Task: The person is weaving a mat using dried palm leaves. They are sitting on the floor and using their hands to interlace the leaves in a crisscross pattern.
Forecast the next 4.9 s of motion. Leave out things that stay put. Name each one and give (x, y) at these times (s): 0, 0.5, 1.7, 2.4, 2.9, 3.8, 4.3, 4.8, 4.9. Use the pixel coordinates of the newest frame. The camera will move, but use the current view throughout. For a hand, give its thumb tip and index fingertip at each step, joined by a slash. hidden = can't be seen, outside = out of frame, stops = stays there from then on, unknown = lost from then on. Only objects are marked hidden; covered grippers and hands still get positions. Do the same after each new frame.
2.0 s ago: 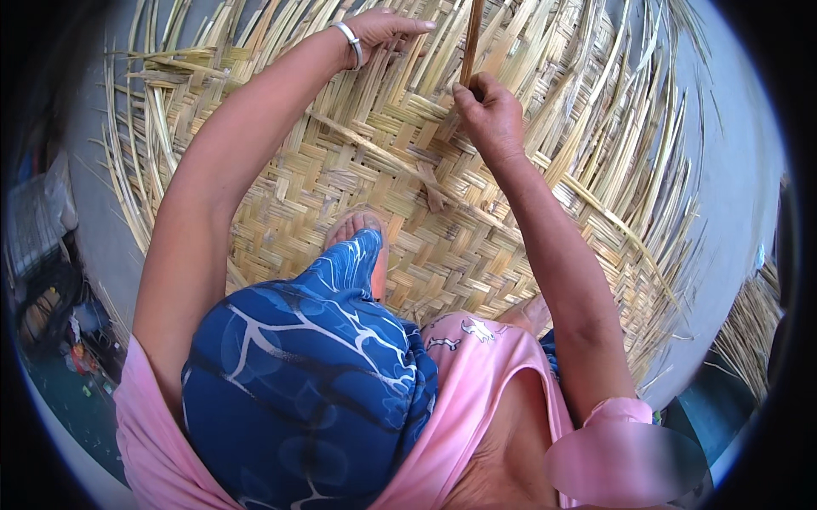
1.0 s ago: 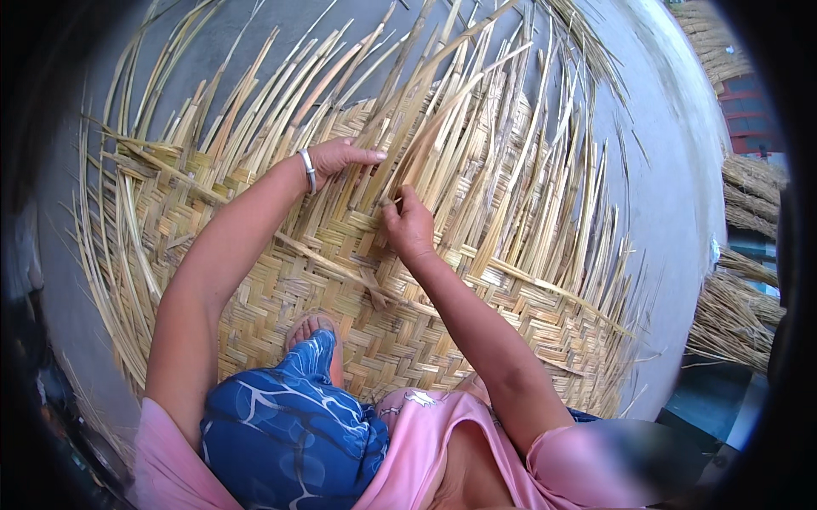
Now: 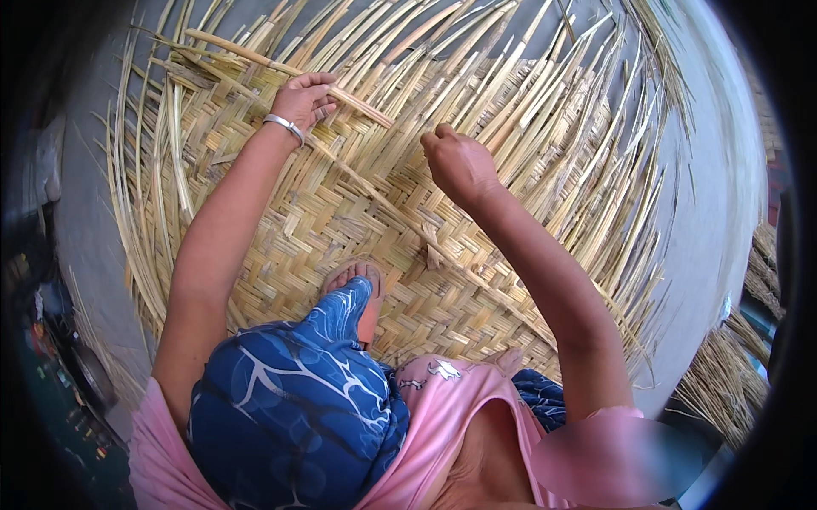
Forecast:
thin tan palm leaf strip: (444, 102) (380, 53) (422, 64) (399, 82) (342, 66) (341, 47) (354, 42) (370, 41) (376, 40)
left hand: (329, 87)/(335, 80) (360, 77)/(366, 73) (386, 82)/(382, 77) (318, 90)/(321, 85) (267, 76)/(273, 72) (324, 55)/(333, 44) (348, 71)/(340, 62) (342, 66)/(346, 63) (343, 66)/(345, 62)
right hand: (435, 152)/(435, 151) (381, 107)/(391, 107) (392, 109)/(398, 112) (384, 128)/(383, 119) (327, 102)/(337, 94) (343, 86)/(350, 88) (344, 87)/(353, 89) stops

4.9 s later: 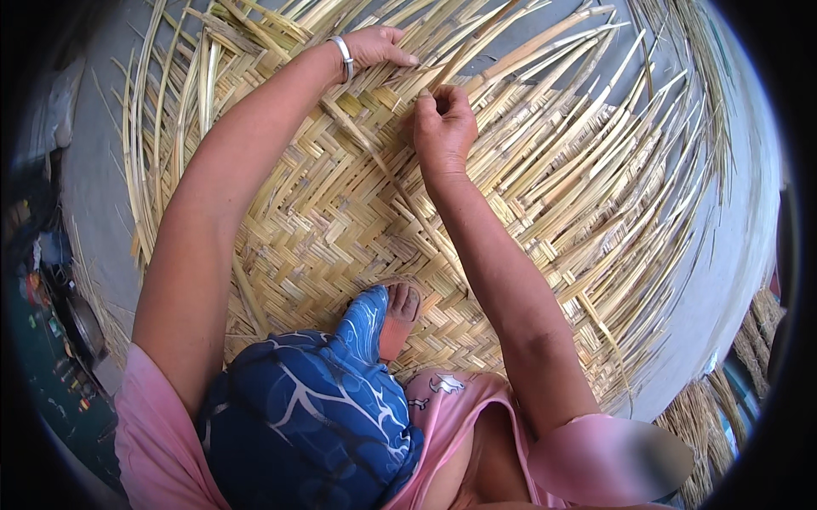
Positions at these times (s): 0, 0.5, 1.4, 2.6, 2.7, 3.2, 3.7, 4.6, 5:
thin tan palm leaf strip: (467, 46) (428, 66) (374, 33) (398, 11) (395, 14) (357, 42) (349, 54) hidden hidden
long yellow-green palm leaf strip: hidden hidden hidden hidden hidden hidden hidden (589, 303) (606, 334)
left hand: (419, 62)/(420, 57) (407, 47)/(417, 43) (303, 31)/(305, 27) (389, 24)/outside (380, 21)/(374, 13) outside (321, 23)/(323, 18) (304, 61)/(308, 37) (350, 74)/(363, 50)
right hand: (426, 96)/(429, 98) (409, 95)/(412, 92) (363, 69)/(362, 58) (375, 50)/(384, 56) (372, 52)/(381, 57) (362, 58)/(365, 56) (367, 67)/(364, 61) (591, 309)/(591, 297) (607, 346)/(602, 341)

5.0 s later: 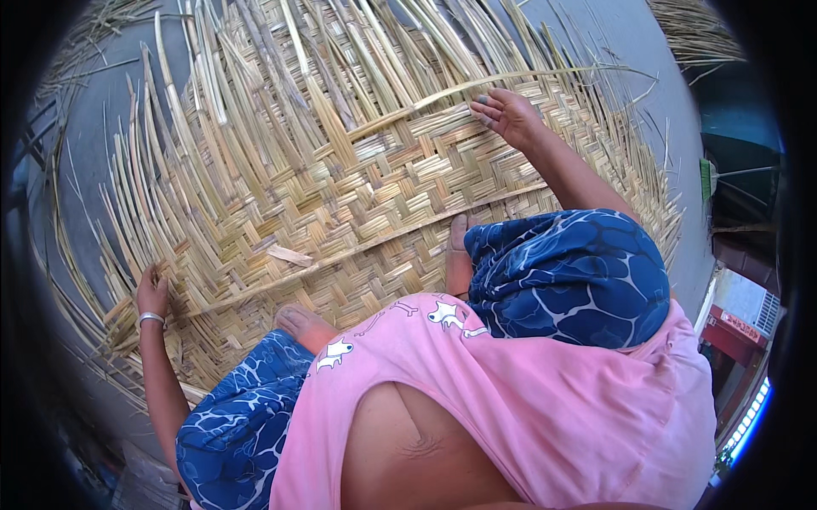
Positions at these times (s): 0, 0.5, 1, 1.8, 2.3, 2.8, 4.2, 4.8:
long yellow-green palm leaf strip: (472, 84) (506, 76) (525, 77) (335, 53) (371, 134) (357, 151) (311, 209) (311, 209)
left hand: (162, 280)/(150, 264) (292, 173)/(295, 150) (342, 174)/(336, 170) (422, 73)/(425, 68) (431, 77)/(423, 84) (449, 103)/(438, 102) (342, 106)/(335, 117) (345, 108)/(340, 118)
right hand: (489, 88)/(485, 90) (536, 68)/(535, 65) (571, 74)/(568, 73) (469, 82)/(471, 80) (467, 109)/(478, 112) (477, 110)/(479, 108) (382, 103)/(373, 93) (393, 87)/(375, 80)

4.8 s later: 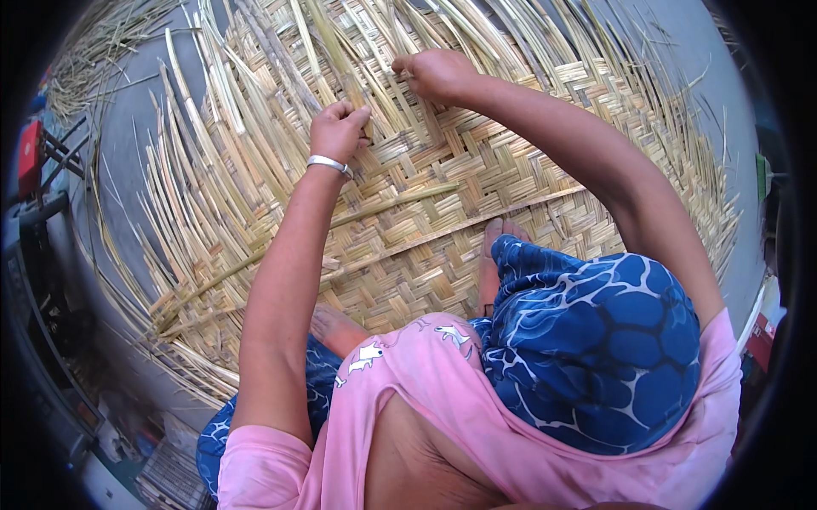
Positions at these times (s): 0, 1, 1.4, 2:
right hand: (419, 78)/(400, 71) (368, 77)/(376, 72) (364, 80)/(376, 82) (367, 80)/(373, 73)

